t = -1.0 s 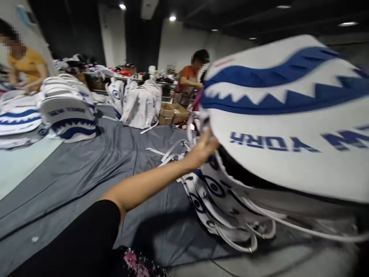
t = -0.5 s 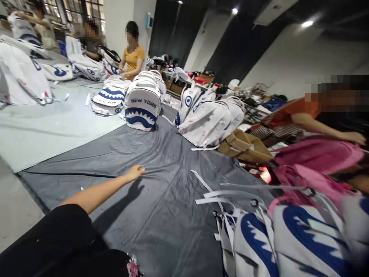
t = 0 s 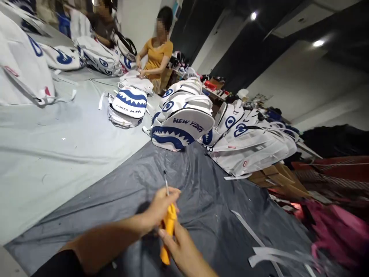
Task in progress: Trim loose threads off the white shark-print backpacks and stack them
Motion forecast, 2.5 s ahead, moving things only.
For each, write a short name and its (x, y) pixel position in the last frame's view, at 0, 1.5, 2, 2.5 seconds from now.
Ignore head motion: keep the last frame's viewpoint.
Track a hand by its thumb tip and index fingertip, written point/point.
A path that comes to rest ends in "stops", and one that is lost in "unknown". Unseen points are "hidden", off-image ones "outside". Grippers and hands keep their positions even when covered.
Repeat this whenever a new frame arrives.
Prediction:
orange thread-trimming tool: (169, 225) (190, 116) (179, 109) (173, 105)
white shark-print backpack: (182, 128) (180, 137) (171, 163) (171, 163)
white shark-print backpack: (186, 104) (186, 104) (186, 104) (176, 101)
left hand: (178, 191)/(176, 186) (128, 149)/(126, 142) (129, 141)/(128, 134) (131, 146)/(130, 137)

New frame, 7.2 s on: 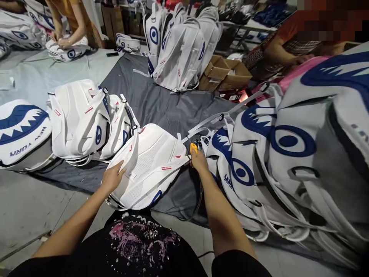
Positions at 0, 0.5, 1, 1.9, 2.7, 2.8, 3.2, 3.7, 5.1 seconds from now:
orange thread-trimming tool: (194, 148) (184, 144) (186, 150) (187, 152) (184, 177) (185, 187) (150, 217) (158, 216) (138, 232)
white shark-print backpack: (149, 167) (147, 165) (146, 166) (141, 160) (147, 159) (147, 161) (149, 160) (153, 162) (153, 162)
left hand: (123, 168)/(122, 161) (127, 162)/(128, 161) (122, 156)/(128, 161) (141, 177)/(137, 162) (147, 175)/(148, 168) (139, 173)/(139, 166) (116, 161)/(119, 167) (124, 158)/(130, 169) (134, 192)/(141, 181)
right hand: (191, 150)/(190, 153) (181, 146)/(186, 147) (184, 153)/(189, 153) (179, 161)/(183, 164) (186, 178)/(188, 180) (183, 192)/(184, 194) (149, 223)/(152, 223) (149, 220)/(154, 220) (133, 240)/(135, 241)

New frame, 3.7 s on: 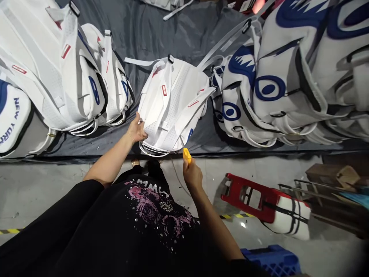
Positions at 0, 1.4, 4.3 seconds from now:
orange thread-trimming tool: (187, 155) (173, 172) (190, 151)
left hand: (136, 113)/(149, 122) (162, 141)/(166, 129) (172, 77)/(168, 85)
right hand: (181, 160)/(183, 160) (171, 178)/(172, 178) (181, 154)/(182, 162)

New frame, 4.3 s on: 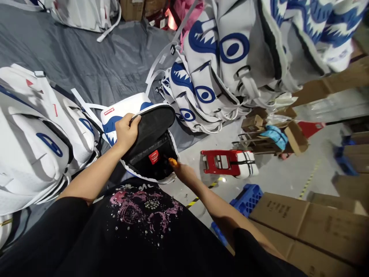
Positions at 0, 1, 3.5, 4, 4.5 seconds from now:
orange thread-trimming tool: (173, 162) (164, 156) (138, 139) (11, 158) (24, 155)
white shark-print backpack: (140, 137) (153, 131) (154, 124) stops
white shark-print backpack: (29, 150) (29, 150) outside (0, 210) (2, 223)
left hand: (136, 117)/(135, 123) (152, 115)/(147, 120) (55, 174)/(36, 162) (79, 205)/(54, 206) (50, 227)/(37, 225)
right hand: (167, 169)/(171, 174) (164, 163)/(165, 161) (134, 146)/(135, 142) (7, 174)/(44, 161) (34, 172)/(62, 152)

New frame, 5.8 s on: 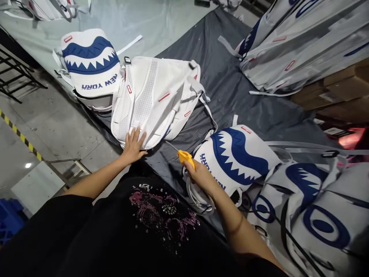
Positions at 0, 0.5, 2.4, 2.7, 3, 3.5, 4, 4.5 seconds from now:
orange thread-trimming tool: (186, 158) hidden (183, 186) (165, 185) (158, 172) (148, 153) (162, 170) (164, 147)
white shark-print backpack: (153, 100) (159, 100) (161, 129) (167, 119) (171, 103) (165, 86) (169, 97) (177, 106)
left hand: (148, 149)/(143, 130) (142, 147)/(146, 130) (137, 129)/(145, 131) (161, 97)/(154, 103) (155, 126)/(158, 132) (164, 81)/(166, 84) (172, 91)/(172, 94) (172, 100)/(171, 102)

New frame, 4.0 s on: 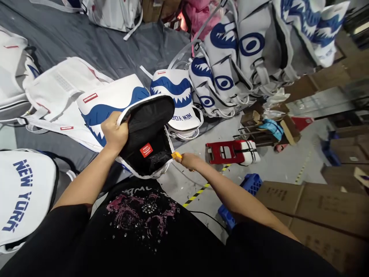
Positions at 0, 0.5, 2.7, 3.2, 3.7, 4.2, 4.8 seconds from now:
orange thread-trimming tool: (177, 157) (156, 146) (172, 120) (179, 121) (185, 123) (191, 124) (187, 128)
white shark-print backpack: (130, 123) (149, 122) (138, 110) (140, 112) (141, 111) (150, 117) (147, 116)
left hand: (126, 116)/(127, 118) (143, 123)/(141, 125) (157, 157)/(154, 159) (165, 158)/(162, 158) (159, 159)/(156, 159) (139, 116)/(115, 105) (143, 118)/(118, 100)
right hand: (176, 154)/(181, 160) (154, 149)/(155, 147) (168, 125)/(177, 124) unknown

